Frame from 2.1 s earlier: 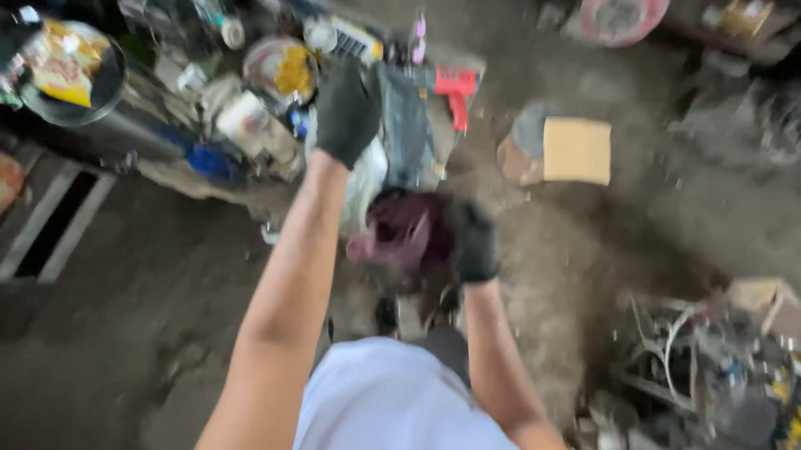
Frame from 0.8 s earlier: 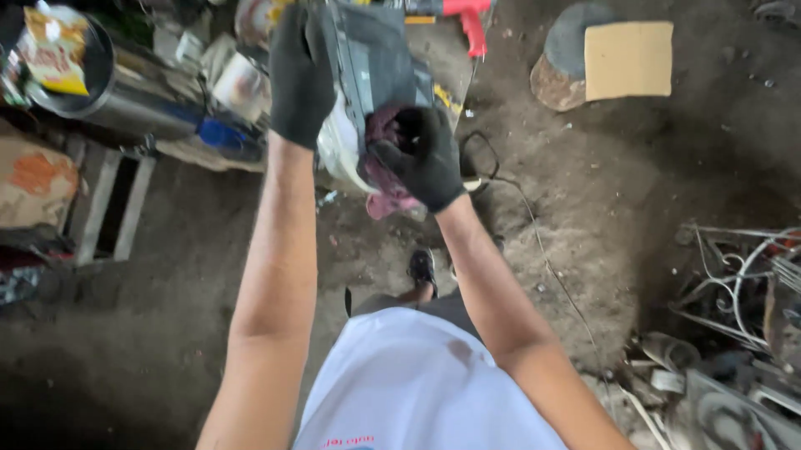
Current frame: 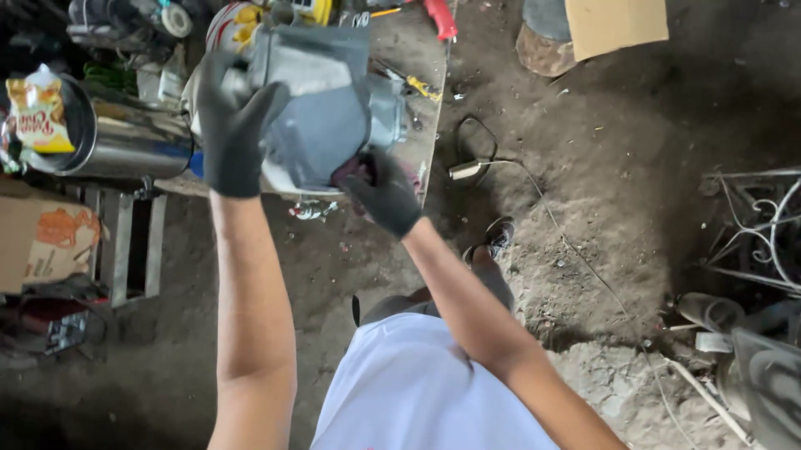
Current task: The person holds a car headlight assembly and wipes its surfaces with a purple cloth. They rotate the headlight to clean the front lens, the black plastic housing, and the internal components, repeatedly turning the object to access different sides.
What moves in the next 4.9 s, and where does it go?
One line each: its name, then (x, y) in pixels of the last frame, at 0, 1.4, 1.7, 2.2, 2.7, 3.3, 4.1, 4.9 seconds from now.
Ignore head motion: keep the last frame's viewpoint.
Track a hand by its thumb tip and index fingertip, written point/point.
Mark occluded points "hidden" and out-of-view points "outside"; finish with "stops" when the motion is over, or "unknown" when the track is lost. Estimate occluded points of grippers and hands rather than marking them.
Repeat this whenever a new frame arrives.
car headlight assembly: (319, 112) (297, 131) (293, 131) (288, 124) (297, 110) (317, 98) (325, 105) (323, 103)
dark purple cloth: (358, 172) (373, 214) (363, 126) (387, 155) (378, 120) (392, 121) (389, 106) (397, 144)
left hand: (277, 89)/(244, 60) (238, 123)/(219, 109) (236, 121)/(215, 108) (228, 119)/(210, 106) (246, 104)/(227, 89) (271, 91)/(248, 65) (274, 99)/(251, 76) (271, 89)/(253, 79)
right hand: (347, 180)/(354, 167) (370, 187)/(360, 175) (355, 123)/(361, 105) (387, 149)/(381, 131) (370, 128)/(377, 99) (383, 110)/(387, 105) (381, 102)/(386, 91) (401, 118)/(399, 115)

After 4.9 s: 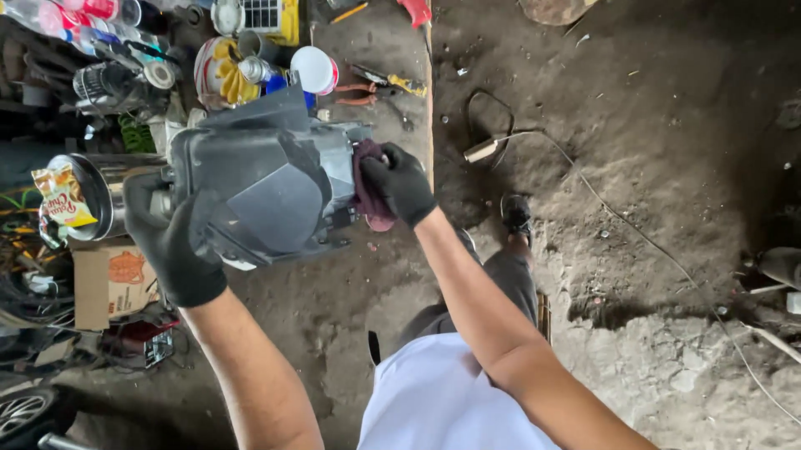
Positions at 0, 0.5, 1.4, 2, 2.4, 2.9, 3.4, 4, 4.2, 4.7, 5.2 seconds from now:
car headlight assembly: (263, 185) (296, 204) (312, 244) (314, 264) (315, 258) (309, 260) (300, 258) (298, 250) (321, 231) (326, 213) (337, 207)
dark purple cloth: (370, 185) (398, 190) (377, 233) (341, 267) (358, 275) (346, 263) (325, 253) (308, 275) (406, 227) (368, 205) (378, 195)
left hand: (200, 193)/(181, 186) (252, 264)/(222, 225) (281, 261)/(257, 240) (301, 287)/(283, 268) (268, 260)/(272, 246) (251, 245)/(264, 230) (257, 229)/(269, 224) (266, 223)/(268, 211) (261, 202)/(266, 202) (304, 176)/(271, 164) (309, 153)/(266, 120)
right hand: (367, 158)/(368, 151) (377, 191)/(381, 170) (381, 251)/(371, 229) (339, 273)/(336, 248) (322, 324)/(285, 307) (295, 279)/(289, 240) (294, 264)/(276, 237) (281, 235)/(261, 221) (394, 169)/(388, 154) (357, 210)/(359, 187) (382, 180)/(380, 175)

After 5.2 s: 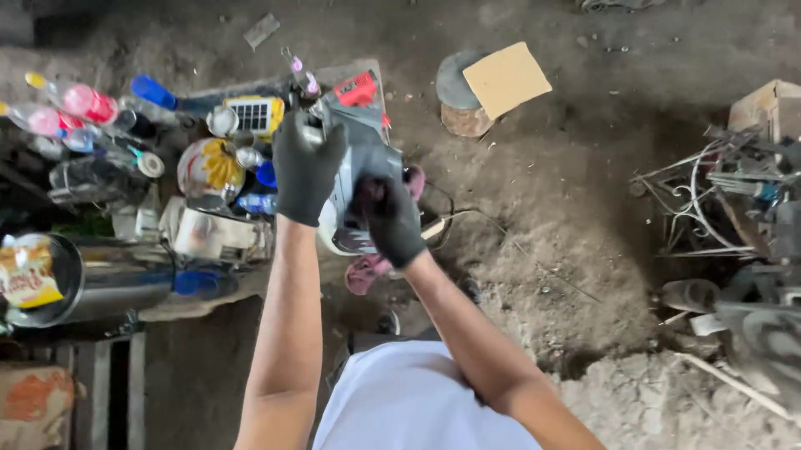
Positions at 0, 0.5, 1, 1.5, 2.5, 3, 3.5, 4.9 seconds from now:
car headlight assembly: (357, 175) (374, 161) (383, 158) (411, 150) (416, 155) (432, 157) (423, 158) (410, 167)
dark purple cloth: (376, 194) (399, 194) (386, 184) (430, 201) (419, 201) (436, 200) (495, 225) (459, 187)
left hand: (341, 128)/(311, 109) (363, 115)/(341, 95) (372, 125)/(376, 111) (398, 112)/(377, 89) (408, 105)/(384, 73) (417, 107)/(394, 83) (420, 111)/(399, 94) (407, 129)/(399, 101)
right hand: (377, 182)/(377, 175) (363, 204)/(367, 190) (385, 207)/(385, 181) (404, 212)/(410, 188) (419, 216)/(420, 193) (429, 211)/(433, 186) (515, 206)/(509, 191) (479, 180)/(477, 159)

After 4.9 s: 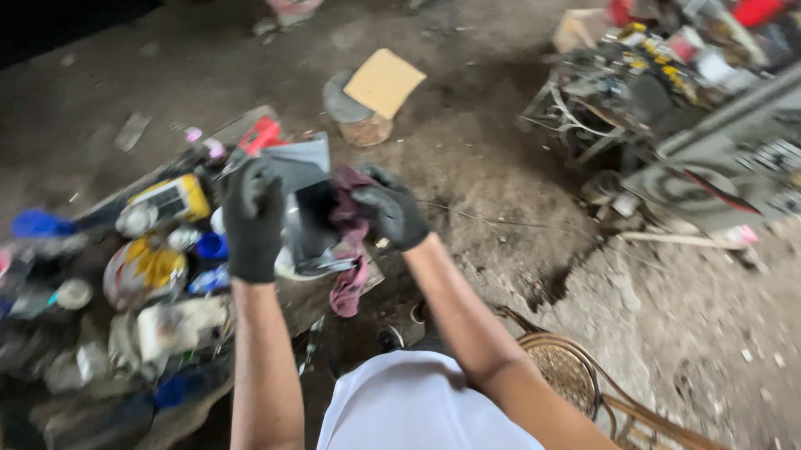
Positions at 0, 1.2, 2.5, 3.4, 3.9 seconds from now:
car headlight assembly: (300, 210) (286, 195) (282, 210) (269, 228) (287, 208)
dark purple cloth: (350, 206) (363, 221) (392, 263) (382, 281) (362, 268)
left hand: (280, 180)/(261, 161) (241, 147)/(213, 140) (223, 180)/(204, 180) (134, 239)/(140, 238) (187, 208)/(187, 194)
right hand: (363, 193)/(353, 178) (379, 220)/(373, 213) (402, 244)/(403, 236) (386, 265)/(384, 260) (358, 259)/(356, 255)

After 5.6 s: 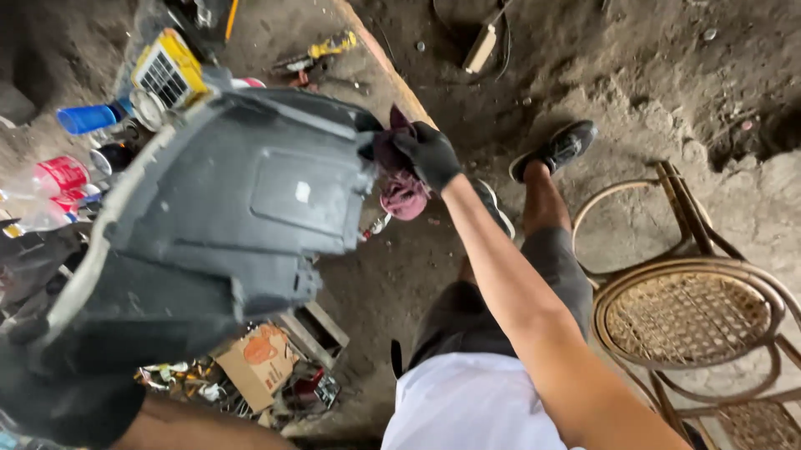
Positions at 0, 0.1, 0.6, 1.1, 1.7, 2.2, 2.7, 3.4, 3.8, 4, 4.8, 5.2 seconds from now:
car headlight assembly: (219, 219) (214, 218) (231, 251) (223, 293) (192, 380) (187, 386) (218, 362) (229, 342) (212, 373) (228, 353) (259, 303) (253, 305)
dark purple cloth: (394, 150) (397, 156) (403, 200) (341, 175) (313, 215) (249, 300) (243, 363) (190, 396) (228, 390) (307, 358) (281, 308) (279, 356)
left hand: (27, 321)/(20, 304) (42, 325)/(35, 309) (31, 378)/(31, 353) (70, 390)/(95, 387) (161, 419)/(151, 443) (196, 402)/(176, 415) (169, 360)/(132, 340) (160, 335)/(155, 320) (144, 351)/(141, 335) (133, 321)/(152, 306) (130, 244)/(157, 223) (115, 245)/(155, 228)
right hand: (398, 140)/(399, 139) (398, 158)/(399, 148) (384, 210)/(390, 192) (317, 232)/(318, 175) (320, 264)/(316, 239) (269, 318)/(267, 304) (257, 383)/(246, 372) (218, 415)/(194, 388) (249, 402)/(216, 391) (292, 337)/(280, 325) (201, 261)/(190, 249) (209, 302)/(183, 295)

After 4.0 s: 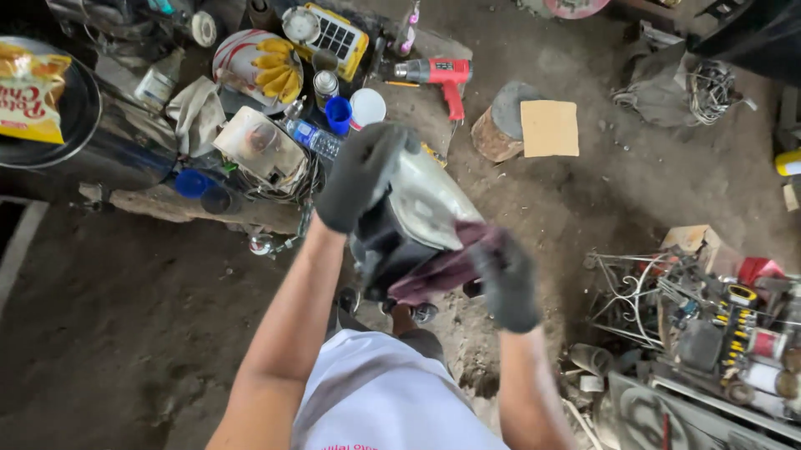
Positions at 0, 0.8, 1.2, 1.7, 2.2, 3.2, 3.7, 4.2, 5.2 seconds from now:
car headlight assembly: (413, 215) (413, 208) (415, 205) (413, 198) (413, 208) (424, 180) (419, 167) (422, 174) (351, 183)
dark purple cloth: (444, 265) (450, 227) (439, 248) (435, 241) (436, 239) (466, 256) (448, 254) (452, 269) (388, 253)
left hand: (402, 137)/(411, 144) (448, 115)/(449, 121) (453, 109)/(457, 125) (447, 110)/(450, 120) (450, 111)/(450, 120) (433, 81)/(437, 100) (409, 88)/(414, 77) (391, 116)/(388, 81) (344, 137)/(318, 97)
right hand: (467, 247)/(468, 235) (450, 162)/(468, 156) (452, 185)/(461, 170) (448, 177)/(460, 134) (441, 150)/(463, 149) (497, 216)/(507, 212) (458, 208)/(476, 191) (488, 260)/(487, 243) (376, 227)/(364, 210)

